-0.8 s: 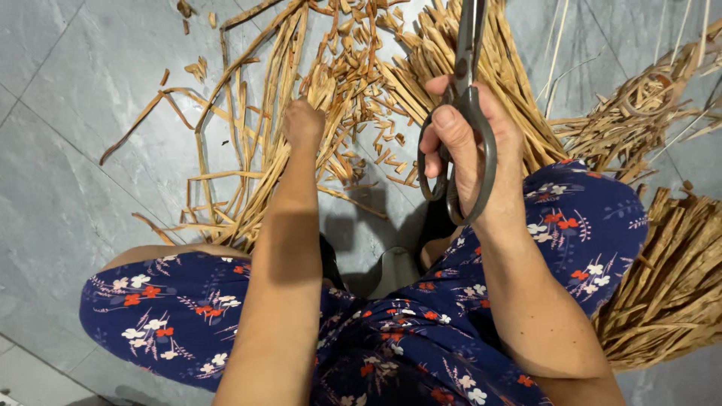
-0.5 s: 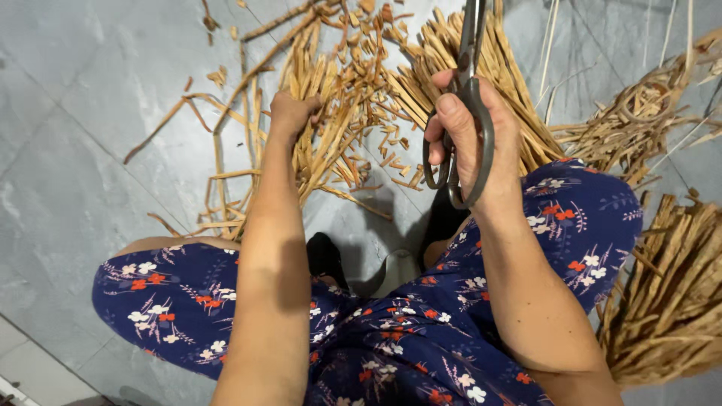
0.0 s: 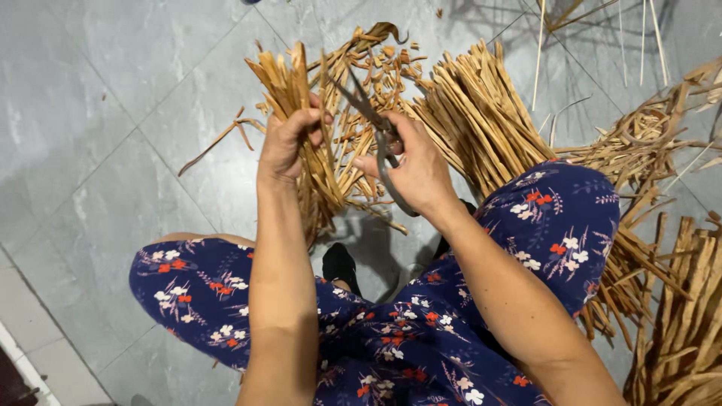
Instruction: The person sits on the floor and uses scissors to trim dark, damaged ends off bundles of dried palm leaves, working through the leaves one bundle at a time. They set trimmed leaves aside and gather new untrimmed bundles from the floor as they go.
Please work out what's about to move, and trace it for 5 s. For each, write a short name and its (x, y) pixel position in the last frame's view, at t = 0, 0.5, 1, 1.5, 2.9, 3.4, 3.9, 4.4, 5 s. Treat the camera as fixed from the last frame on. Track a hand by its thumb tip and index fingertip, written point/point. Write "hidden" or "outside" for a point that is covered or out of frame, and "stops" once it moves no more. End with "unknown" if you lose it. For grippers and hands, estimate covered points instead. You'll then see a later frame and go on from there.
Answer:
dark metal scissors: (379, 130) (367, 141) (384, 140) (383, 153) (428, 109) (437, 109) (386, 139) (370, 147) (363, 143)
bundle of dried palm leaves: (305, 135) (327, 157) (313, 152) (296, 159) (333, 172) (331, 147) (290, 145) (308, 150) (319, 158)
left hand: (314, 114)/(316, 103) (338, 139)/(344, 122) (322, 133)/(323, 125) (308, 136)/(309, 132) (347, 158)/(337, 152) (338, 126)/(329, 120) (299, 122)/(293, 114) (331, 142)/(321, 122) (329, 136)/(317, 117)
right hand: (357, 164)/(388, 117) (341, 169)/(367, 129) (353, 166)/(372, 123) (361, 175)/(371, 147) (398, 106)/(408, 92) (407, 108)/(417, 94) (359, 164)/(382, 112) (347, 177)/(367, 131) (340, 177)/(366, 123)

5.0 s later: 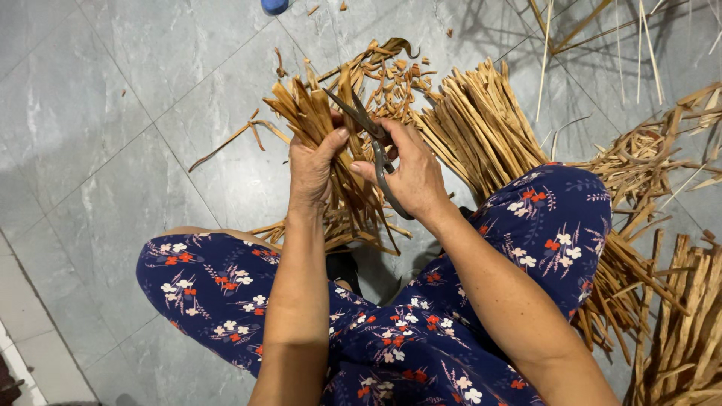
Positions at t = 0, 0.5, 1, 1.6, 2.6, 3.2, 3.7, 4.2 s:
dark metal scissors: (376, 139) (401, 128) (418, 116) (421, 115) (375, 144) (384, 160) (404, 129) (474, 99)
bundle of dried palm leaves: (333, 152) (341, 154) (353, 151) (361, 163) (342, 153) (294, 154) (142, 160) hidden
single dried palm leaf strip: hidden hidden hidden hidden hidden hidden (362, 164) (374, 132)
left hand: (344, 132)/(334, 115) (354, 140)/(350, 120) (372, 143)/(366, 129) (384, 158)/(379, 142) (351, 130)/(347, 125) (299, 121)/(294, 116) (146, 140)/(129, 130) unknown
right hand: (353, 168)/(379, 121) (374, 142)/(386, 110) (387, 136)/(401, 106) (387, 135)/(406, 101) (352, 168)/(370, 137) (355, 177)/(372, 139) (386, 136)/(394, 113) (440, 102)/(463, 79)

